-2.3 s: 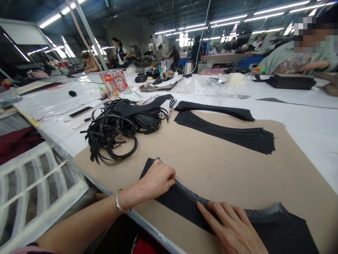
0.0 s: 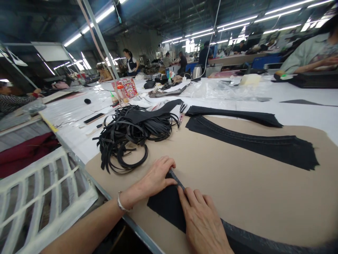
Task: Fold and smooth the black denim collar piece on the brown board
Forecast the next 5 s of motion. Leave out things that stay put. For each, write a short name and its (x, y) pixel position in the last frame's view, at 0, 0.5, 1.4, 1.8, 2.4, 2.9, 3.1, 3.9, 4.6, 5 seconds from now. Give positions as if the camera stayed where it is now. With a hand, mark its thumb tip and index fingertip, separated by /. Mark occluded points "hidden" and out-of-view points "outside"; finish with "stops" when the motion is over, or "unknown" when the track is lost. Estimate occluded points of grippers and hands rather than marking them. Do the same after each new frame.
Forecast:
black denim collar piece: (222, 236) (221, 235) (217, 230) (215, 227) (217, 226) (217, 224) (218, 224) (229, 238) (234, 244) (234, 244)
left hand: (175, 180)/(174, 171) (163, 183)/(173, 180) (170, 175)/(173, 178) (171, 174)/(173, 179) (163, 170)/(171, 178) (161, 170)/(171, 175) (158, 168)/(168, 171) (172, 180)/(177, 177) (176, 191)/(187, 199) (178, 193)/(190, 201)
right hand: (189, 208)/(178, 188) (190, 210)/(178, 189) (179, 183)/(176, 183) (182, 186)/(173, 184) (180, 189)/(172, 185) (181, 189)/(171, 180) (180, 189)/(171, 179) (188, 197)/(187, 193) (196, 206)/(192, 204) (198, 207)/(191, 204)

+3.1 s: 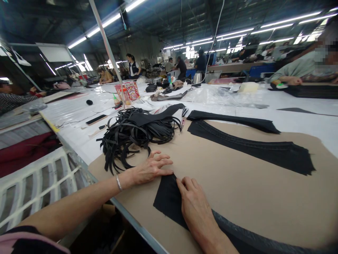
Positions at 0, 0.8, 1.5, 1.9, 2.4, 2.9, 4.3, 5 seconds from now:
black denim collar piece: (221, 228) (236, 245) (243, 252) (244, 253) (244, 253) outside outside outside
left hand: (163, 170)/(172, 173) (177, 182)/(182, 180) (181, 193)/(192, 201) (183, 195)/(195, 203) (185, 201)/(198, 206) (183, 209)/(201, 208) (203, 228)/(222, 220) outside/(235, 241)
right hand: (185, 191)/(175, 182) (192, 199)/(191, 196) (201, 208)/(197, 207) (203, 209)/(196, 206) (207, 213)/(202, 215) (218, 223)/(211, 226) (251, 250)/outside outside/(238, 248)

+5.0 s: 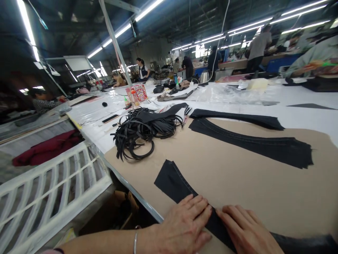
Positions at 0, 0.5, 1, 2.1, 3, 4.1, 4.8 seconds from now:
black denim collar piece: (218, 229) (206, 235) (218, 245) outside outside outside outside
left hand: (212, 238)/(214, 210) (195, 212)/(201, 208) (207, 220)/(219, 231) (214, 247)/(235, 242) outside outside outside
right hand: (237, 230)/(217, 217) (216, 227)/(213, 223) (231, 240)/(224, 237) outside outside outside outside

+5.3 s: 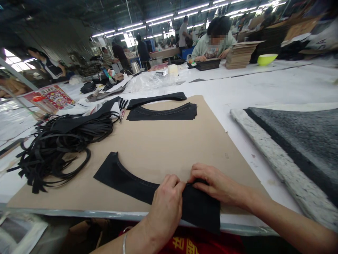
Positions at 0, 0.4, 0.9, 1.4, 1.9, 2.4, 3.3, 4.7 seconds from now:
left hand: (177, 191)/(187, 190) (178, 195)/(188, 185) (179, 194)/(191, 183) (187, 188)/(199, 184) (192, 192)/(200, 189) (191, 196)/(201, 184) (195, 196)/(203, 182) (202, 192)/(211, 177)
right hand: (195, 184)/(192, 188) (198, 183)/(197, 189) (200, 182)/(192, 179) (200, 185)/(199, 182) (205, 182)/(204, 186) (214, 182)/(202, 186) (227, 195)/(203, 181) (230, 196)/(215, 184)

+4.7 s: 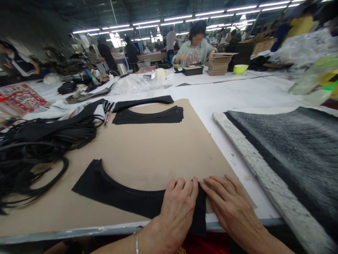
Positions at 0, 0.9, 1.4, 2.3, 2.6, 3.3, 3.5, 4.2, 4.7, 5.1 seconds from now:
black denim collar piece: (140, 202) (136, 200) (121, 193) (118, 188) (92, 202) (80, 219) (81, 220) (81, 227) (84, 226) (85, 225)
left hand: (190, 193)/(198, 178) (164, 206)/(170, 191) (137, 197)/(141, 193) (96, 168)/(93, 160) (77, 172)/(87, 169) (71, 187)/(80, 186) (70, 190)/(82, 187) (75, 195)/(83, 198) (74, 198)/(83, 196) (75, 193)/(82, 195)
right hand: (215, 195)/(201, 185) (195, 198)/(178, 186) unknown

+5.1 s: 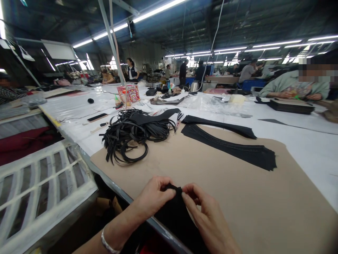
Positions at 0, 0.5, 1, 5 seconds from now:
black denim collar piece: (185, 234) (184, 234) (184, 234) (221, 142)
left hand: (176, 193)/(176, 196) (176, 195)/(177, 199) (175, 197)/(176, 201) (252, 148)/(250, 143)

